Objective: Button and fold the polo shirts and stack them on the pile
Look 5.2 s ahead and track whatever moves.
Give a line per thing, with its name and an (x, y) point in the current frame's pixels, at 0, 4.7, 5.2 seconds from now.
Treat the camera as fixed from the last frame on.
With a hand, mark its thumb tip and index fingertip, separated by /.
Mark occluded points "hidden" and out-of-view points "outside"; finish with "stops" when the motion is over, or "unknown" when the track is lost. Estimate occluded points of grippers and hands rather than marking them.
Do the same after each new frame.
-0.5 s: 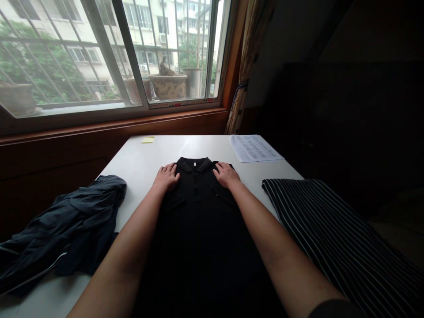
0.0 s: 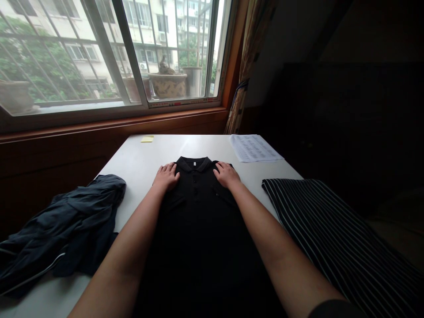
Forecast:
black polo shirt: (201, 243) (254, 315) (240, 275)
left hand: (179, 173)/(176, 165) (150, 277)/(159, 275) (188, 184)/(186, 178)
right hand: (215, 170)/(216, 164) (414, 311)/(402, 294) unknown

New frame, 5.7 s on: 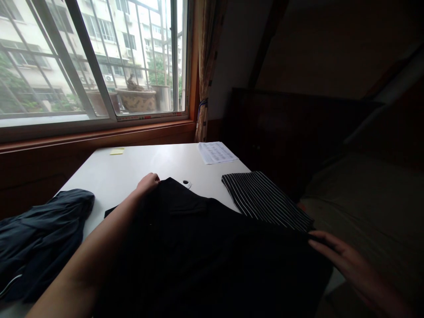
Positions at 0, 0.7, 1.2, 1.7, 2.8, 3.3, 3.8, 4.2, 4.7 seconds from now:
black polo shirt: (209, 252) (197, 239) (198, 236) (197, 247) (197, 247) (197, 244) (197, 235) (195, 231) (191, 235)
left hand: (159, 182)/(158, 182) (134, 173)/(132, 174) (130, 196)/(134, 190) (74, 275)/(109, 259) (115, 240)/(121, 239) (145, 191)/(145, 188) (140, 181)/(139, 182) (143, 179)/(142, 179) (163, 189)/(163, 180)

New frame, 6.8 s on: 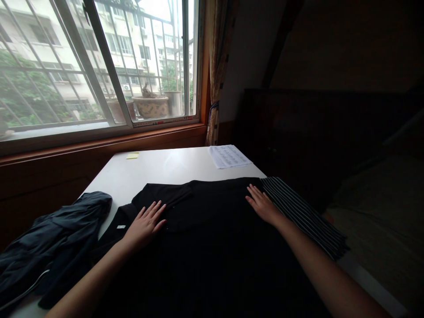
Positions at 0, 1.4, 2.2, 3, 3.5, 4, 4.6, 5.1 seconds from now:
black polo shirt: (207, 246) (208, 238) (211, 260) (212, 277) (213, 280) (214, 280) (211, 278) (209, 275)
left hand: (164, 221)/(166, 206) (149, 181)/(149, 181) (116, 213)/(118, 208) outside/(87, 311) outside/(84, 314) outside (91, 264)/(99, 253) (120, 224)/(117, 216)
right hand: (248, 198)/(247, 189) (262, 176)/(261, 177) (304, 201)/(299, 201) (354, 303)/(339, 291) outside/(351, 310) outside (327, 275)/(317, 271) (206, 244)/(200, 232)

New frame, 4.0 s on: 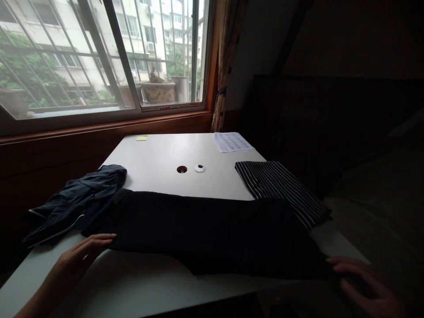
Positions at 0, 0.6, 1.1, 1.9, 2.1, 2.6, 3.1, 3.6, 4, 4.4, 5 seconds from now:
left hand: (100, 252)/(110, 245) (117, 210)/(121, 206) (135, 189)/(132, 184) (129, 188)/(127, 182) (154, 196)/(159, 187) (157, 208)/(165, 195) (156, 208)/(163, 193) (156, 209)/(167, 197) (166, 206)/(177, 196) stops
right hand: (339, 276)/(334, 270) (306, 231)/(299, 230) (207, 206)/(202, 197) (182, 230)/(173, 214) (179, 222)/(173, 203) (177, 220)/(172, 205) (186, 221)/(179, 205) (200, 211)/(190, 199) (189, 202)/(187, 200) (189, 198)/(186, 196) (183, 198)/(185, 197)

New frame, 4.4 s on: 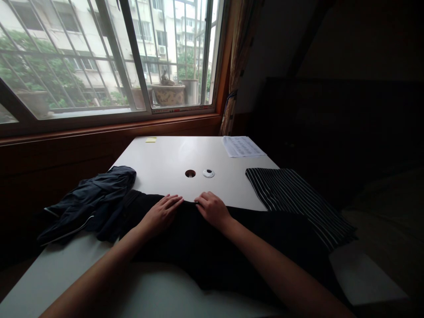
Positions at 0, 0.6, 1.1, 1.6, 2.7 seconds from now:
left hand: (174, 211)/(186, 200) (173, 212)/(186, 201) (173, 213)/(186, 202) (173, 213)/(186, 201) (140, 196)/(143, 190)
right hand: (197, 205)/(195, 202) (192, 204)/(193, 204) (193, 205)/(195, 204) (203, 210)/(201, 204) (298, 217)/(297, 211)

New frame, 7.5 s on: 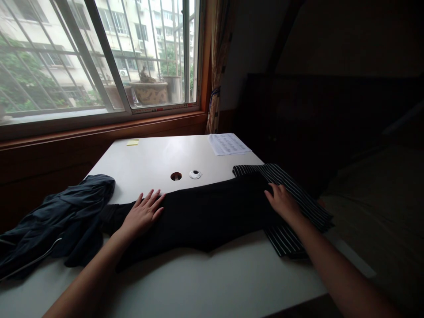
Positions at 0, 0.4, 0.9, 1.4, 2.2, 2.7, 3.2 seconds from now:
right hand: (267, 191)/(270, 185) (277, 192)/(277, 190) (252, 174)/(252, 174) (256, 171)/(254, 172) (246, 184)/(245, 173) (251, 182)/(251, 173) (252, 182)/(252, 174)

